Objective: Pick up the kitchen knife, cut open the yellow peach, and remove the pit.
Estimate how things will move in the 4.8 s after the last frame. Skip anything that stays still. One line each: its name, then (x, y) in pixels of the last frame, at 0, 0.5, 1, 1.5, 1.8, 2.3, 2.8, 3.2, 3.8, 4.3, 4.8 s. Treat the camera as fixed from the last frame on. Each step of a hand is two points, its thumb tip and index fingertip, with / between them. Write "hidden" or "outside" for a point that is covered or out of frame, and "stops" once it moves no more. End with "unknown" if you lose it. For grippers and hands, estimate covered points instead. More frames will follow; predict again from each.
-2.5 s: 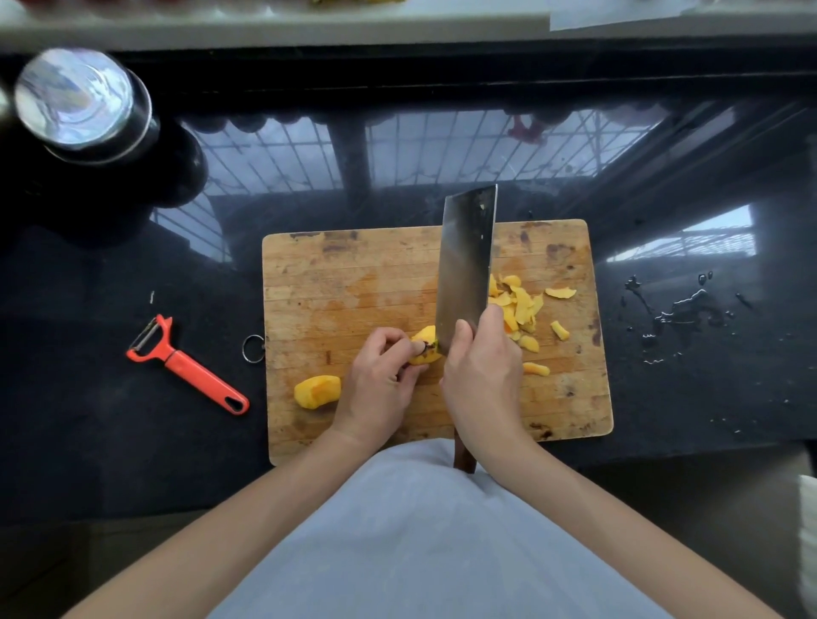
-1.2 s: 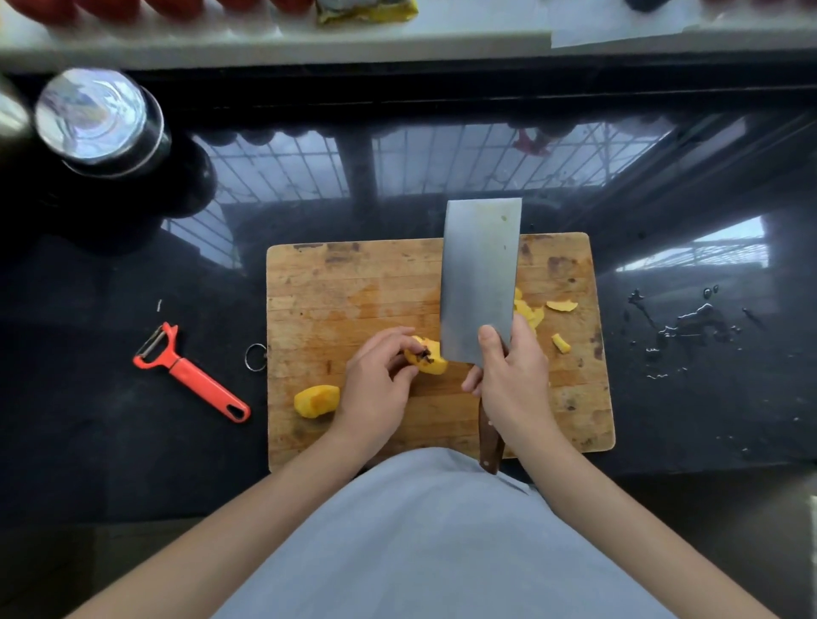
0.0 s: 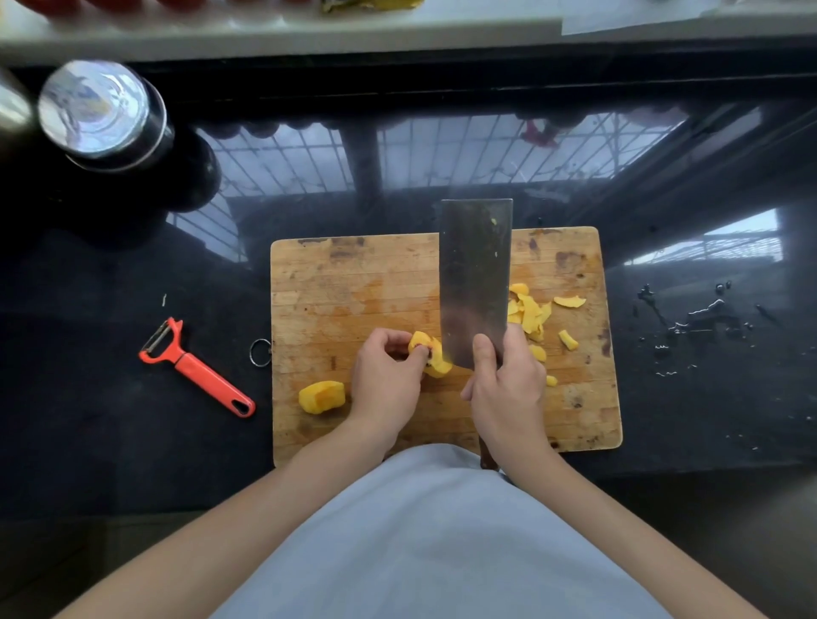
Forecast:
cleaver with wooden handle: (476, 287) (463, 285) (498, 238) (390, 287) (369, 302) stops
curved peeled yellow peach piece: (429, 354) (428, 353) (434, 354) (327, 381) (331, 394) (379, 407) (389, 399) (393, 410) (396, 410) (390, 370) (403, 397)
pile of yellow peach peels: (530, 315) (530, 315) (500, 331) (514, 349) stops
left hand: (421, 338)/(414, 332) (420, 338)/(416, 337) (455, 358)/(434, 323) (353, 395)/(341, 342) (358, 413)/(338, 371) (404, 427)/(398, 381) (407, 409)/(411, 369) (409, 421)/(418, 379) (389, 413)/(412, 374) (380, 344)/(433, 344) (384, 343)/(428, 369)
right hand: (483, 335)/(480, 350) (468, 330)/(469, 345) (518, 297)/(506, 266) (419, 361)/(402, 325) (391, 361)/(382, 340) (387, 437)/(406, 398) (398, 419)/(421, 391) (402, 429)/(422, 410) (371, 426)/(411, 403) (385, 406)/(407, 356) (373, 424)/(392, 388)

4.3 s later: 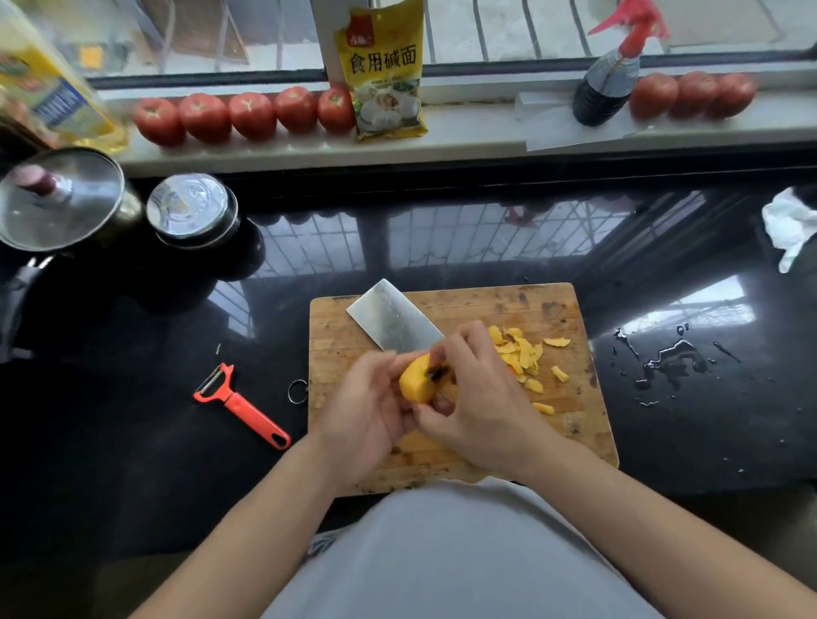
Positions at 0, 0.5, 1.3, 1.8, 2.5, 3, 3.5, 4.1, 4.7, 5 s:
cleaver with wooden handle: (397, 323) (397, 323) (397, 323) (397, 323) (429, 296) (433, 320) (427, 333) (436, 349) (473, 318) (404, 386)
curved peeled yellow peach piece: (420, 379) (428, 407) (404, 361) (408, 377) (343, 387) (384, 389) (392, 396) (414, 402) (406, 378) (422, 364)
peach pit fragment with yellow flesh: hidden hidden (462, 370) (520, 355) hidden hidden hidden hidden hidden hidden
left hand: (411, 360)/(451, 361) (412, 364)/(446, 387) (393, 337)/(427, 365) (386, 338)/(420, 374) (325, 368)/(372, 379) (383, 360)/(388, 404) (398, 366)/(416, 397) (415, 377)/(434, 405) (386, 359)/(412, 385) (408, 365)/(429, 385)
right hand: (418, 406)/(433, 366) (405, 429)/(420, 397) (446, 382)/(455, 368) (522, 342)/(527, 342) (448, 338)/(450, 345) (473, 366)/(465, 393) (466, 370)/(458, 395) (473, 378)/(464, 408) (508, 376)/(506, 400) (483, 431)/(475, 403)

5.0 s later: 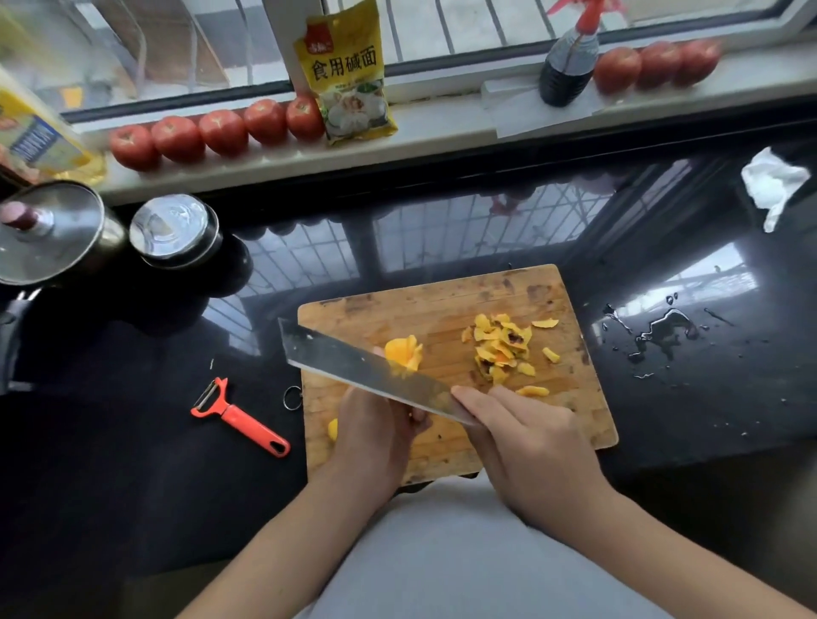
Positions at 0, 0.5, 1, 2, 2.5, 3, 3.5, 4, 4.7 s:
cleaver with wooden handle: (380, 374) (392, 370) (505, 313) (388, 346) (364, 369) (370, 367) (374, 363) (378, 367) (389, 368)
curved peeled yellow peach piece: (402, 354) (418, 346) (416, 367) (385, 377) (406, 348) (408, 344) (411, 345) stops
left hand: (390, 356)/(409, 372) (412, 365)/(418, 367) (407, 354)/(436, 356) (380, 381)/(402, 380) (411, 362)/(406, 358) (417, 359)/(412, 356) (414, 362)/(415, 355) (410, 366)/(418, 360) (402, 371)/(417, 356)
right hand: (467, 413)/(458, 387) (481, 404)/(472, 379) (528, 364)/(519, 380) (443, 390)/(435, 382) (458, 411)/(442, 366) (462, 417)/(447, 367) (462, 413)/(448, 365) (465, 417)/(450, 369) (484, 420)/(465, 370)

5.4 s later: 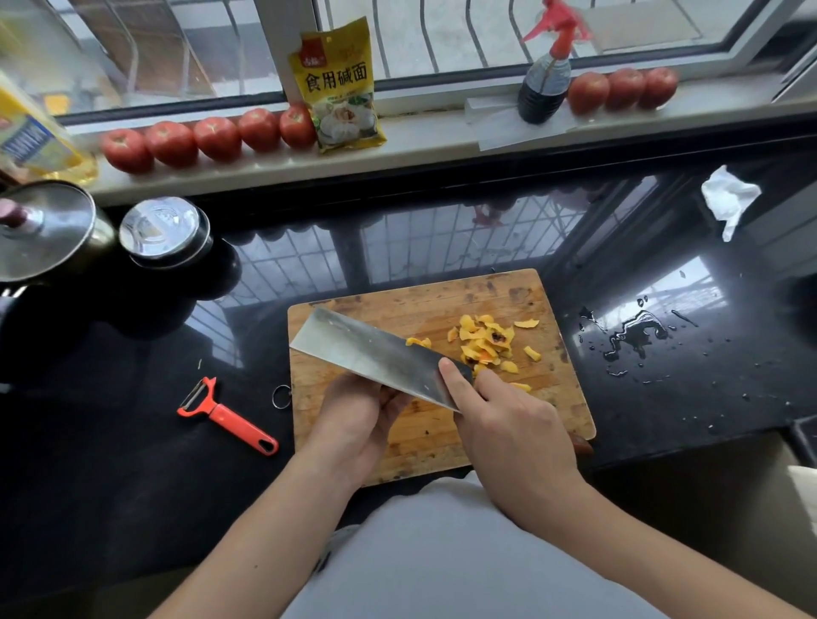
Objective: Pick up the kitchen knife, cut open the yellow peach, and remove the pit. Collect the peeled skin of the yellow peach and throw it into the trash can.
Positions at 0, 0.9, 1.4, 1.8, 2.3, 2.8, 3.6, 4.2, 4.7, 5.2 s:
cleaver with wooden handle: (380, 357) (415, 355) (476, 342) (506, 354) (402, 449) (486, 401) (548, 393) (606, 335) (567, 342) (538, 359)
peeled yellow peach chunk: hidden (338, 423) (339, 423) (352, 393) (358, 370) stops
pile of yellow peach peels: (485, 342) (485, 342) (485, 342) (485, 342) (485, 342) (485, 342) (485, 342) (485, 342) (501, 336) (513, 334)
left hand: (393, 363)/(411, 353) (326, 356)/(332, 355) (348, 442)/(351, 360) (341, 405)/(346, 375) (271, 414)/(264, 373) (351, 523)/(348, 489) (528, 395)/(535, 388) (462, 344)/(441, 320) (506, 327)/(480, 308) (514, 325)/(493, 309)
right hand: (468, 414)/(452, 365) (444, 391)/(439, 400) (501, 380)/(494, 396) (526, 401)/(515, 415) (458, 478)/(468, 496) (526, 443)/(529, 460) (630, 416)/(581, 375) (639, 379)/(628, 390) (598, 372)/(603, 394) (552, 392)/(553, 404)

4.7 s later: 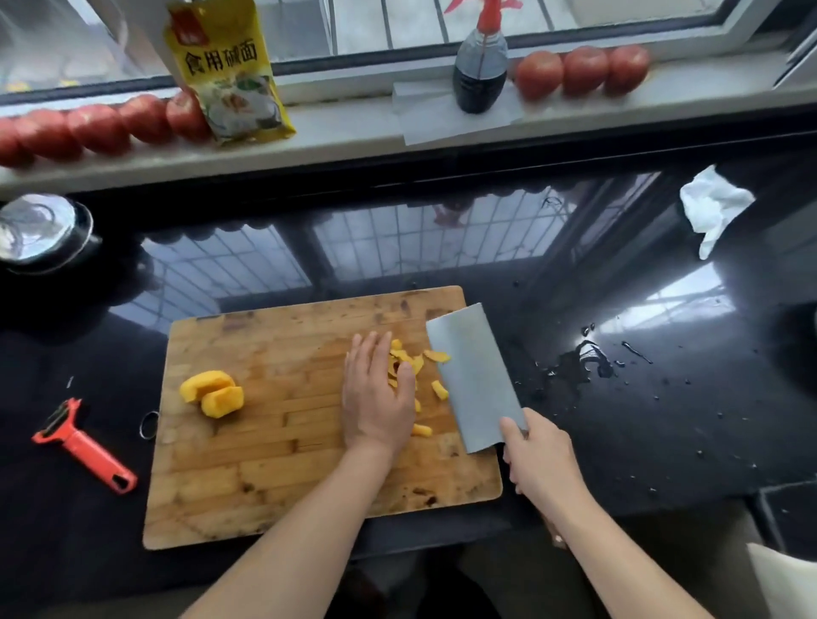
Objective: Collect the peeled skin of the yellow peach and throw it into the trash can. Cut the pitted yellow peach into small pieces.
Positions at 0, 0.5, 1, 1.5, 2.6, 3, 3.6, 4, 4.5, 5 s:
cleaver with wooden handle: (476, 379) (438, 399) (442, 408) (194, 529) outside outside outside outside outside (392, 561)
pile of yellow peach peels: (402, 368) (415, 366) (428, 373) (160, 506) outside outside outside hidden hidden hidden
left hand: (398, 359)/(385, 332) (412, 356)/(398, 335) (416, 372)/(410, 345) (101, 541)/(106, 473) outside outside outside outside outside (125, 599)/(143, 585)
right hand: (506, 420)/(511, 446) (447, 442)/(449, 456) (455, 453)/(450, 469) (252, 589)/outside outside outside outside outside outside outside

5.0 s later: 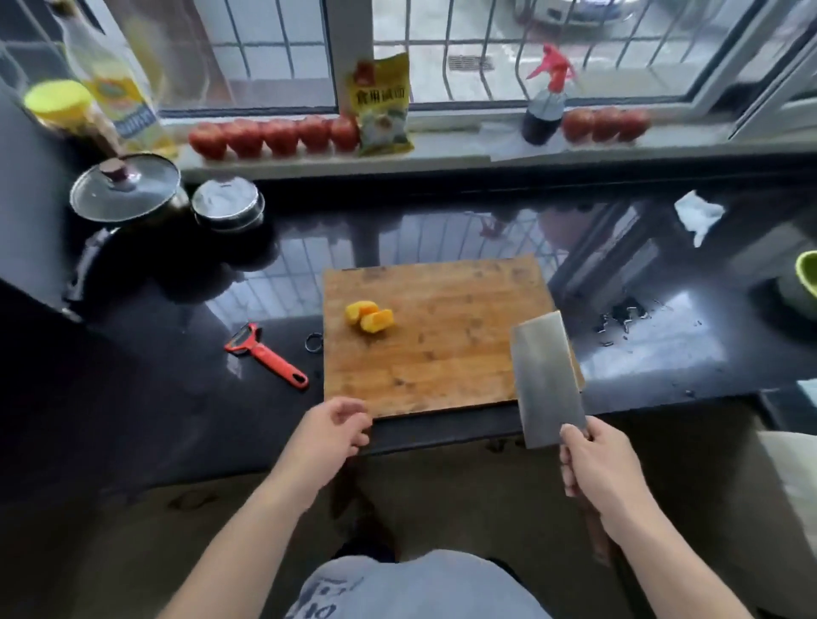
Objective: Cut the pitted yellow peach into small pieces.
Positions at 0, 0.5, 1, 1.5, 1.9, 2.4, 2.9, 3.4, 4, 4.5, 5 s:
cleaver with wooden handle: (548, 380) (555, 314) (547, 287) (504, 302) (508, 300) (494, 300) (468, 305) (496, 308) (476, 312) (484, 330) (474, 328)
peeled yellow peach chunk: (377, 322) (386, 313) (401, 333) (415, 354) (425, 339) (436, 344) (447, 341) (454, 346) (455, 342) stops
left hand: (360, 414)/(369, 408) (374, 319)/(413, 298) (419, 314)/(434, 299) (425, 351)/(407, 324) (437, 331)/(426, 324) (428, 328)/(424, 332) (449, 323)/(437, 323) (460, 340)/(443, 319) (461, 330)/(448, 326) stops
right hand: (567, 432)/(563, 452) (576, 355)/(572, 371) (574, 322)/(584, 335) (537, 335)/(547, 344) (539, 333)/(548, 343) (522, 333)/(524, 346) (489, 328)/(490, 343) (522, 337)/(525, 351) (507, 342)/(517, 351) (524, 360)/(529, 368) (513, 361)/(514, 365)

